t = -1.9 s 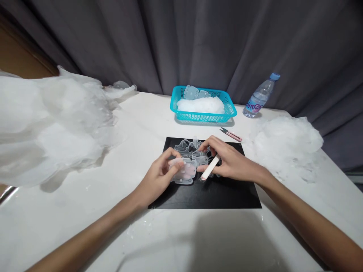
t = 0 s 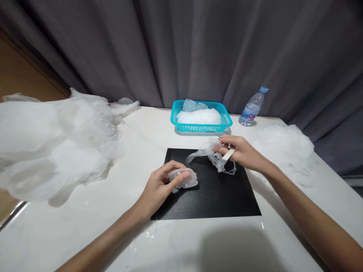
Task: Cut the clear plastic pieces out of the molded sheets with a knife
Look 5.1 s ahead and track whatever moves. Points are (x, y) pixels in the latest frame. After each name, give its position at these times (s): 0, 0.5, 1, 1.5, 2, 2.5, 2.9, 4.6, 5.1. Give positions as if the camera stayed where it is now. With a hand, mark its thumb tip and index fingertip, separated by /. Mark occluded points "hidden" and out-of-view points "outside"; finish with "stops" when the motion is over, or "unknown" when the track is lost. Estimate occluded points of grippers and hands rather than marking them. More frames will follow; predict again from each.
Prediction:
white craft knife: (228, 155) (275, 143) (308, 134) (318, 122) (246, 152) (225, 170) (227, 171) (224, 172) (223, 172)
stack of clear plastic pieces: (183, 179) (182, 180) (179, 176) (183, 173) (175, 112) hidden hidden hidden hidden
stringy plastic sheet scrap: (213, 156) (259, 145) (294, 137) hidden hidden hidden hidden hidden hidden
left hand: (188, 173)/(186, 175) (188, 171)/(186, 174) (185, 164)/(181, 173) (190, 167)/(185, 164) (183, 106)/(180, 105) (114, 148)/(103, 147) (94, 141)/(95, 145) unknown

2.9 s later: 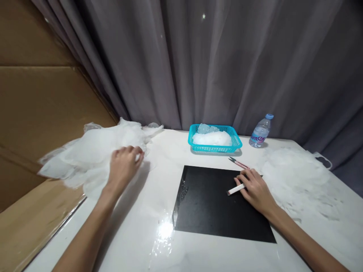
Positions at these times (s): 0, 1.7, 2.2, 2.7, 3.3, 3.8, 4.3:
white craft knife: (239, 187) (236, 189) (236, 189) (243, 182) (243, 175) (253, 177) (253, 177)
clear molded plastic sheet: (116, 151) hidden hidden hidden (197, 195) stops
right hand: (237, 179)/(236, 181) (234, 181)/(233, 181) (233, 181)/(233, 181) (237, 177)/(239, 172) (242, 174)/(243, 171) (231, 181)/(233, 178) (240, 163)/(238, 161)

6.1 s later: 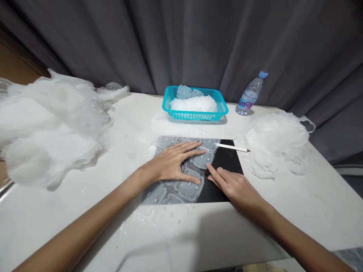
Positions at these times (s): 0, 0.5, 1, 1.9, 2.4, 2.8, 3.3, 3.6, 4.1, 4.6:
red thread snips: (209, 174) (207, 175) (204, 175) hidden hidden (197, 168) (193, 167) (190, 166) (196, 168) (199, 169)
left hand: (199, 184)/(206, 151) (199, 185)/(206, 152) (199, 184)/(206, 152) (204, 185)/(211, 156) (196, 177)/(201, 155) (202, 179)/(206, 157) (190, 176)/(195, 156) (192, 176)/(199, 155) (201, 182)/(203, 157) (195, 174)/(197, 155)
right hand: (211, 180)/(202, 165) (210, 179)/(204, 164) (208, 179)/(202, 164) (207, 177)/(198, 163) (208, 175)/(197, 162) (206, 177)/(195, 161) (197, 175)/(191, 160) (197, 173)/(189, 159) (203, 175)/(197, 163) (203, 176)/(200, 162)

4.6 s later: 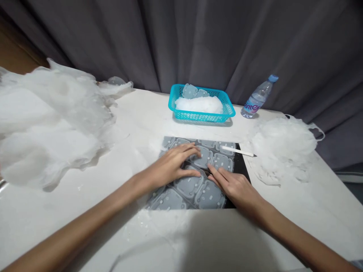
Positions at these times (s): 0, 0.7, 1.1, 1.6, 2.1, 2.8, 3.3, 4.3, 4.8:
red thread snips: (208, 173) (206, 170) (201, 167) (193, 163) (188, 160) (181, 155) (177, 155) (175, 153) (173, 151)
left hand: (204, 177)/(205, 158) (198, 180)/(204, 154) (198, 180)/(205, 150) (188, 170)/(194, 150) (183, 172)/(194, 151) (182, 169)/(192, 148) (171, 158)/(179, 147) (175, 164)/(186, 141) (168, 158)/(178, 143)
right hand: (212, 180)/(208, 165) (208, 176)/(204, 162) (204, 173)/(200, 159) (197, 170)/(193, 156) (192, 167)/(188, 153) (186, 161)/(183, 150) (185, 160)/(179, 149) (185, 157)/(176, 147) (180, 156)/(173, 146)

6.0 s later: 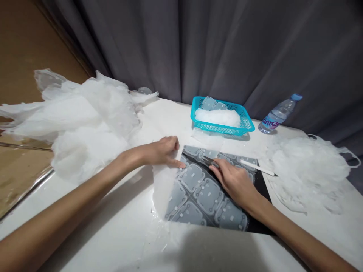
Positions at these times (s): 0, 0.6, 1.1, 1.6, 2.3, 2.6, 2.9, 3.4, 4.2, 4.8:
white craft knife: (259, 168) (259, 168) (259, 168) (259, 168) (259, 168) (259, 168) (259, 168) (258, 188) (287, 168) (248, 149)
red thread snips: (209, 162) (239, 182) (234, 194) (229, 205) (246, 157) (239, 145) (241, 145) (245, 140) stops
clear molded plastic sheet: (213, 166) (213, 166) (213, 166) (217, 170) (217, 176) (217, 181) (215, 185) (216, 189) (217, 191) (220, 189)
clear molded plastic sheet section: (196, 198) (183, 196) (97, 143) (92, 146) (86, 150) stops
left hand: (188, 167)/(177, 152) (172, 173)/(169, 162) (85, 119)/(82, 116) unknown
right hand: (213, 168)/(214, 162) (241, 180)/(245, 185) (240, 192)/(240, 198) (230, 206)/(235, 212) (253, 158)/(245, 158) (243, 145)/(240, 145) (248, 149)/(245, 146) (263, 187)/(267, 191) (298, 148)/(297, 163) (249, 147)/(243, 149)

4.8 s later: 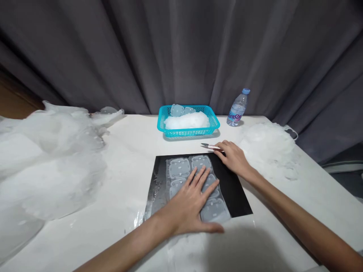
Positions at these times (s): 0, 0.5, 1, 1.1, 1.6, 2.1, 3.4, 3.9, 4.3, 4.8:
white craft knife: (217, 148) (229, 164) (228, 161) (230, 162) (214, 168) (210, 164) (221, 156) (223, 169) (229, 142) (262, 121)
single clear plastic piece: (201, 163) (201, 163) (201, 163) (201, 163) (201, 163) (201, 163) (201, 163) (203, 164) (203, 153) (192, 166)
left hand: (223, 232)/(221, 180) (209, 187)/(209, 167) (207, 183)/(207, 168) (207, 184)/(207, 168) (207, 185)/(206, 166) (207, 185)/(205, 166) (206, 185)/(205, 166) (207, 184)/(205, 157) (206, 180)/(195, 150) (202, 159)/(193, 166)
right hand: (216, 147)/(213, 149) (221, 151)/(213, 153) (212, 172)/(209, 174) (212, 174)/(208, 174) (212, 179)/(208, 180) (209, 179)/(204, 179) (214, 179)/(207, 180) (207, 176)/(198, 173) (215, 151)/(209, 151) (230, 148)/(220, 160)

